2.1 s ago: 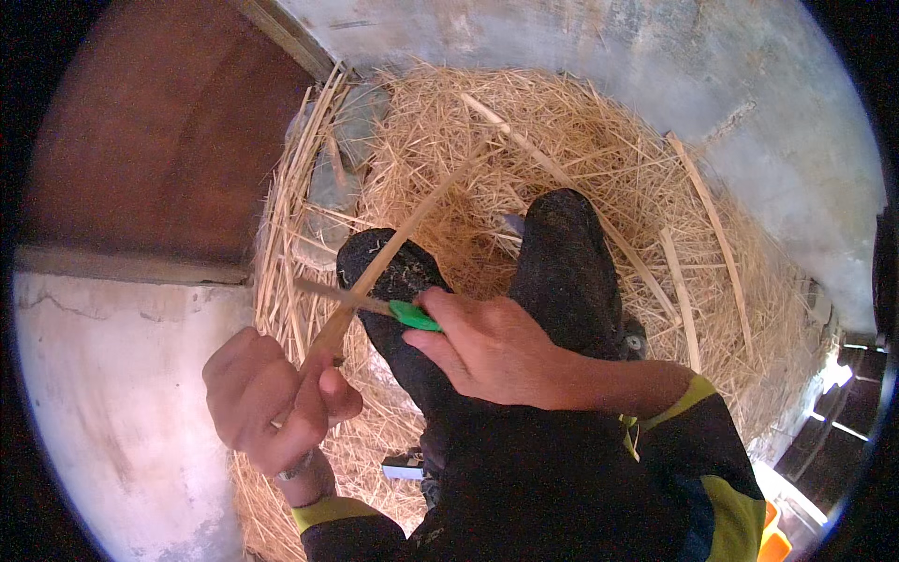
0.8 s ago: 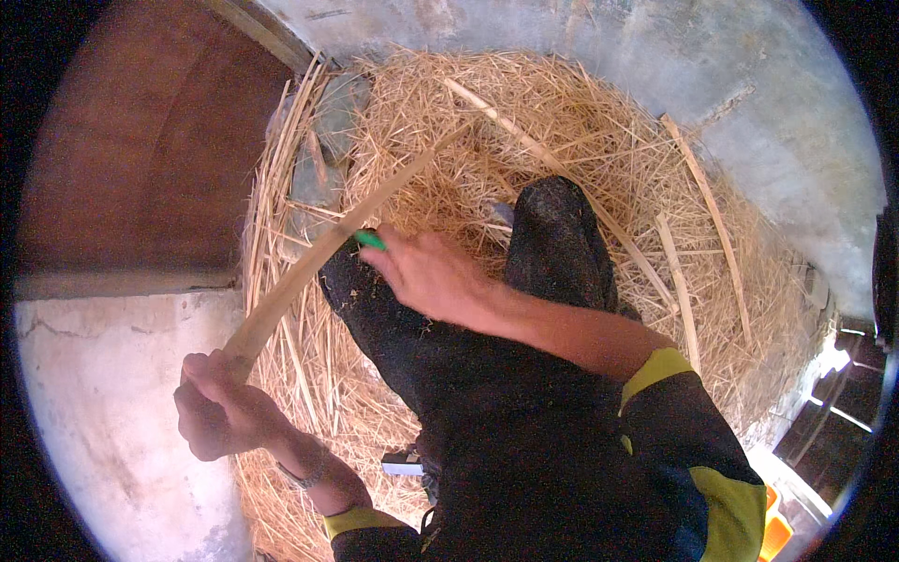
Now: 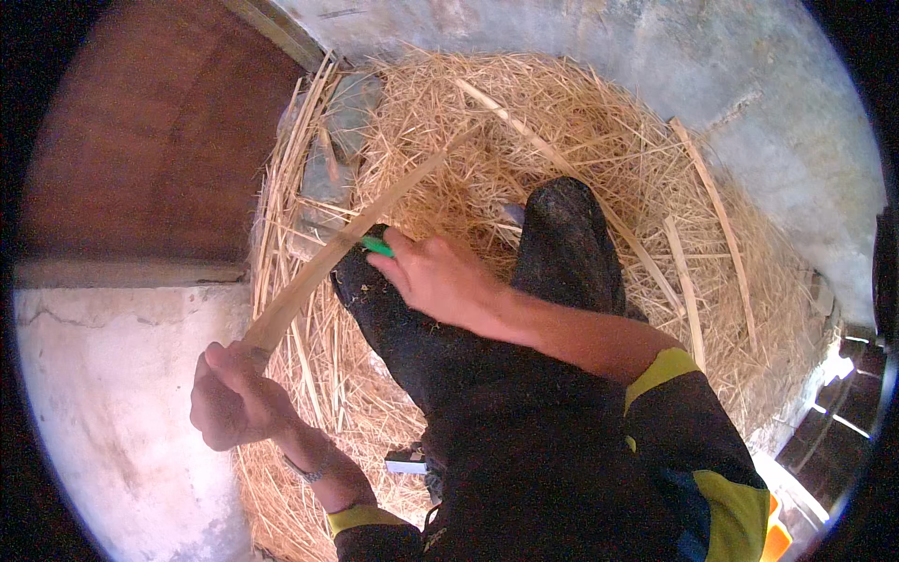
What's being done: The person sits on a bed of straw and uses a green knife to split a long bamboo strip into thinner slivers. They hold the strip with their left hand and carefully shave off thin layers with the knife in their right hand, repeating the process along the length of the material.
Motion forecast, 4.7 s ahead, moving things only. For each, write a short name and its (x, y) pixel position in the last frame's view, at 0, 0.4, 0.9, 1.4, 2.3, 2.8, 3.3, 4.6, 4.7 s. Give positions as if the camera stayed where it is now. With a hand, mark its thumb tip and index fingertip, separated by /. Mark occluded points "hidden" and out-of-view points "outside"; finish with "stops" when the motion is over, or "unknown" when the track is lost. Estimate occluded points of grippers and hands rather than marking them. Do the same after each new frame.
long bamboo strip: (340, 244) (341, 238) (345, 230) (361, 232) (352, 234) (370, 239) (345, 223) (378, 273) (381, 276)
green-handled knife: (360, 240) (390, 220) (400, 211) (390, 211) (421, 186) (415, 196) (428, 180) (394, 261) (401, 265)
left hand: (200, 342)/(221, 337) (203, 343)/(225, 337) (199, 353)/(212, 350) (207, 371)/(225, 380) (198, 360)/(222, 362) (249, 395)/(246, 380) (185, 331)/(207, 333) (307, 412)/(291, 452) (321, 414)/(299, 458)
right hand: (381, 261)/(402, 247) (401, 239)/(424, 233) (418, 251)/(431, 240) (415, 234)/(422, 225) (429, 210)/(441, 198) (425, 211)/(436, 202) (430, 203)/(442, 195) (416, 279)/(433, 266) (422, 276)/(439, 262)

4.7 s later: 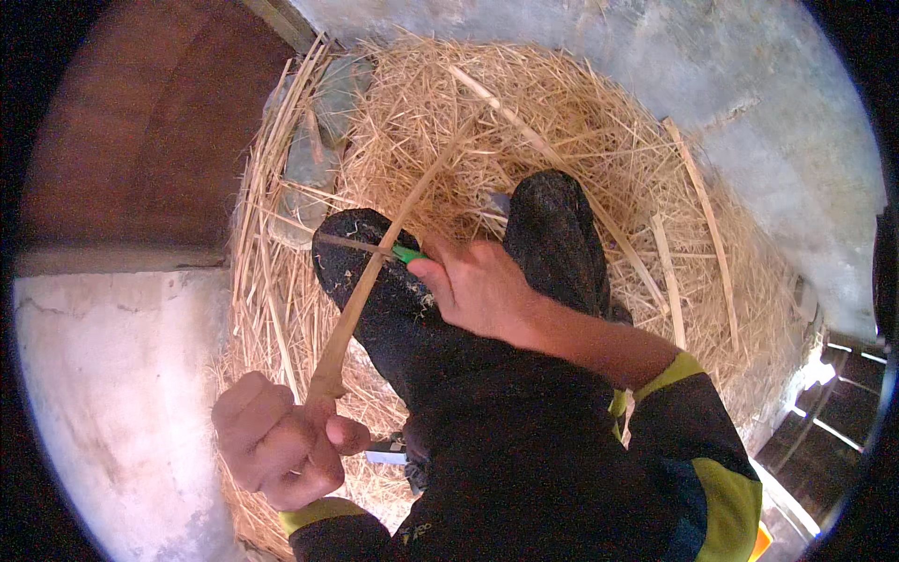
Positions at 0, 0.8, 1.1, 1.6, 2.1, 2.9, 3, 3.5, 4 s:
long bamboo strip: (375, 263) (430, 305) (412, 309) (401, 287) (378, 287) (359, 246) stops
green-handled knife: (392, 251) (435, 295) (441, 299) (418, 289) (396, 279) hidden hidden hidden hidden
left hand: (314, 403)/(291, 448) (444, 455)/(399, 486) (411, 456)/(377, 492) (355, 443)/(337, 489) (309, 429)/(302, 464) (193, 366)/(227, 380) (198, 381)/(230, 391) (185, 372)/(224, 386) (188, 369)/(226, 386)
right hand: (413, 264)/(430, 249) (456, 309)/(472, 302) (461, 298)/(471, 292) (470, 250)/(478, 250) (415, 293)/(431, 288) (440, 213)/(456, 218) (415, 221)/(435, 228) (401, 215)/(426, 237) (422, 209)/(438, 220)

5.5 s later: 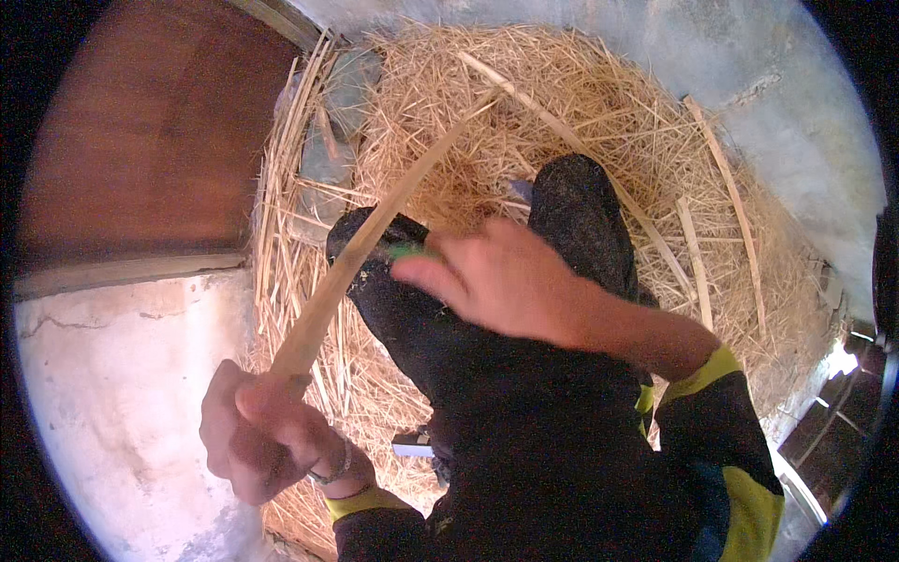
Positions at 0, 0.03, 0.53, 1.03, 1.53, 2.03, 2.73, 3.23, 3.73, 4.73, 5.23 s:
long bamboo strip: (365, 239) (375, 235) (414, 242) (410, 250) (363, 271) (384, 252) (385, 215) (336, 232) (345, 242) (339, 234) (327, 232)
green-handled knife: (391, 253) (393, 247) (416, 242) (441, 237) (390, 245) (439, 238) (447, 183) (353, 244) (375, 231) (386, 209) (360, 224)
left hand: (249, 402)/(261, 398) (257, 392)/(270, 396) (342, 421)/(335, 461) (355, 422)/(325, 455) (292, 402)/(293, 436) (302, 398)/(300, 442) (210, 376)/(240, 371) (179, 337)/(217, 347) (204, 347)/(245, 360) (194, 333)/(236, 351) (184, 331)/(220, 347)
right hand: (427, 245)/(463, 248) (429, 248)/(467, 252) (490, 211)/(521, 227) (445, 274)/(486, 257) (426, 258)/(450, 231) (461, 276)/(469, 260) (446, 214)/(465, 217) (374, 262)/(416, 253) (388, 255)/(432, 253) (394, 226)/(436, 234) (375, 240)/(418, 242)

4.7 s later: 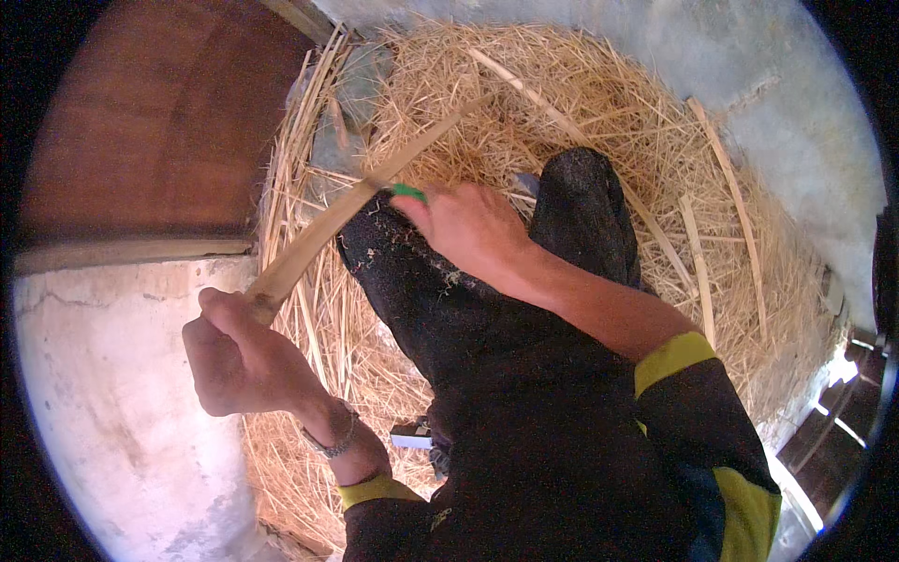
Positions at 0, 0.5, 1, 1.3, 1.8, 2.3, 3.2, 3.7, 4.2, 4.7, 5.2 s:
long bamboo strip: (348, 202) (336, 203) (340, 197) (343, 196) (352, 195) (333, 192) (351, 182) (347, 180) (345, 173) (333, 177) (338, 193)
green-handled knife: (392, 188) (366, 202) (385, 189) (367, 191) (454, 150) (375, 185) (423, 150) (416, 152) (465, 126) (390, 175) (475, 152)
left hand: (202, 290)/(242, 311) (191, 290)/(225, 310) (187, 285)/(227, 305) (185, 287)/(226, 305) (193, 284)/(230, 306) (179, 282)/(211, 301) (178, 278)/(216, 303) (175, 275)/(211, 298) (172, 264)/(207, 289) (171, 258)/(206, 286) (188, 264)/(222, 287)
right hand: (399, 204)/(438, 214) (381, 216)/(422, 222) (396, 201)/(431, 209) (390, 208)/(421, 209) (443, 169)/(471, 182) (386, 197)/(422, 204) (425, 168)/(452, 179) (425, 160)/(446, 169) (465, 136)/(484, 144) (392, 194)/(425, 203) (477, 166)/(484, 169)

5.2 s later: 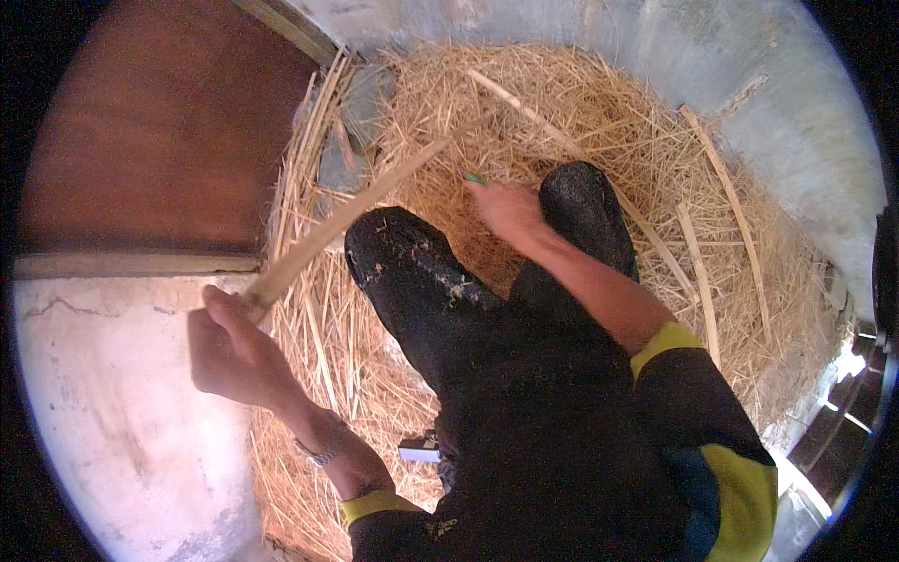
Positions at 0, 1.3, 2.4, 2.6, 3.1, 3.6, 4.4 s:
long bamboo strip: (341, 221) (378, 222) (389, 210) (391, 204) (382, 185) (367, 162) (369, 161)
green-handled knife: (468, 177) (436, 201) (374, 308) (393, 285) (398, 273) (390, 195) (423, 183)
left hand: (206, 284)/(237, 306) (245, 326)/(254, 330) (342, 336)/(318, 380) (336, 312)/(319, 364) (307, 296)/(295, 359) (234, 264)/(272, 302) (234, 264)/(265, 288)
right hand: (470, 190)/(478, 192) (442, 215)/(458, 219) (414, 322)/(442, 305) (420, 296)/(443, 278) (416, 293)/(445, 282) (412, 215)/(428, 219) (431, 205)/(444, 215)

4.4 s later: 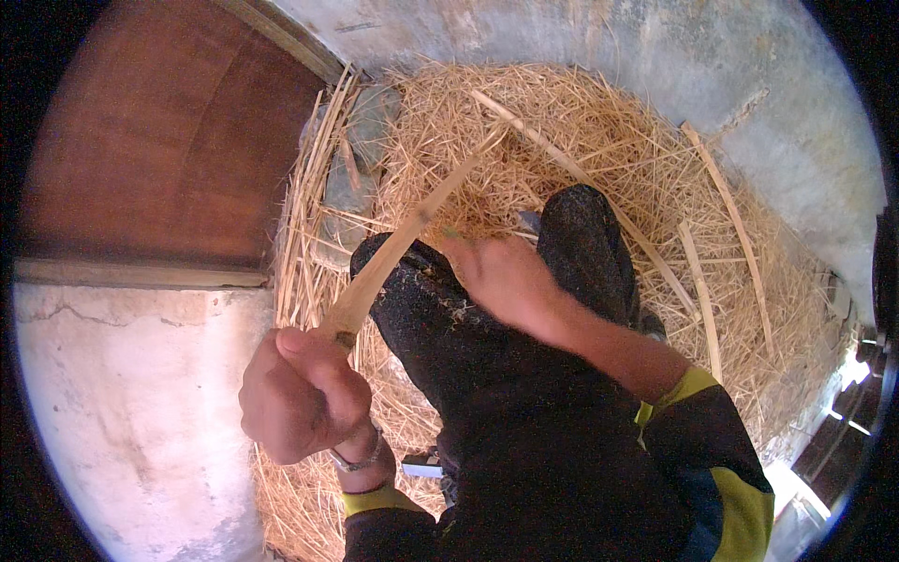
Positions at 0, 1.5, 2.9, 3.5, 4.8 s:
long bamboo strip: (403, 237) (388, 242) (397, 259) (394, 271) (361, 250)
green-handled knife: (444, 232) (426, 262) (458, 251) (505, 223) (372, 289)
left hand: (284, 334)/(311, 351) (244, 336)/(282, 345) (340, 377)/(316, 411) (329, 383)/(314, 432) (228, 337)/(269, 357)
right hand: (452, 255)/(463, 261) (441, 279)/(463, 286) (462, 267)/(489, 272) (492, 240)/(512, 242) (389, 306)/(419, 300)

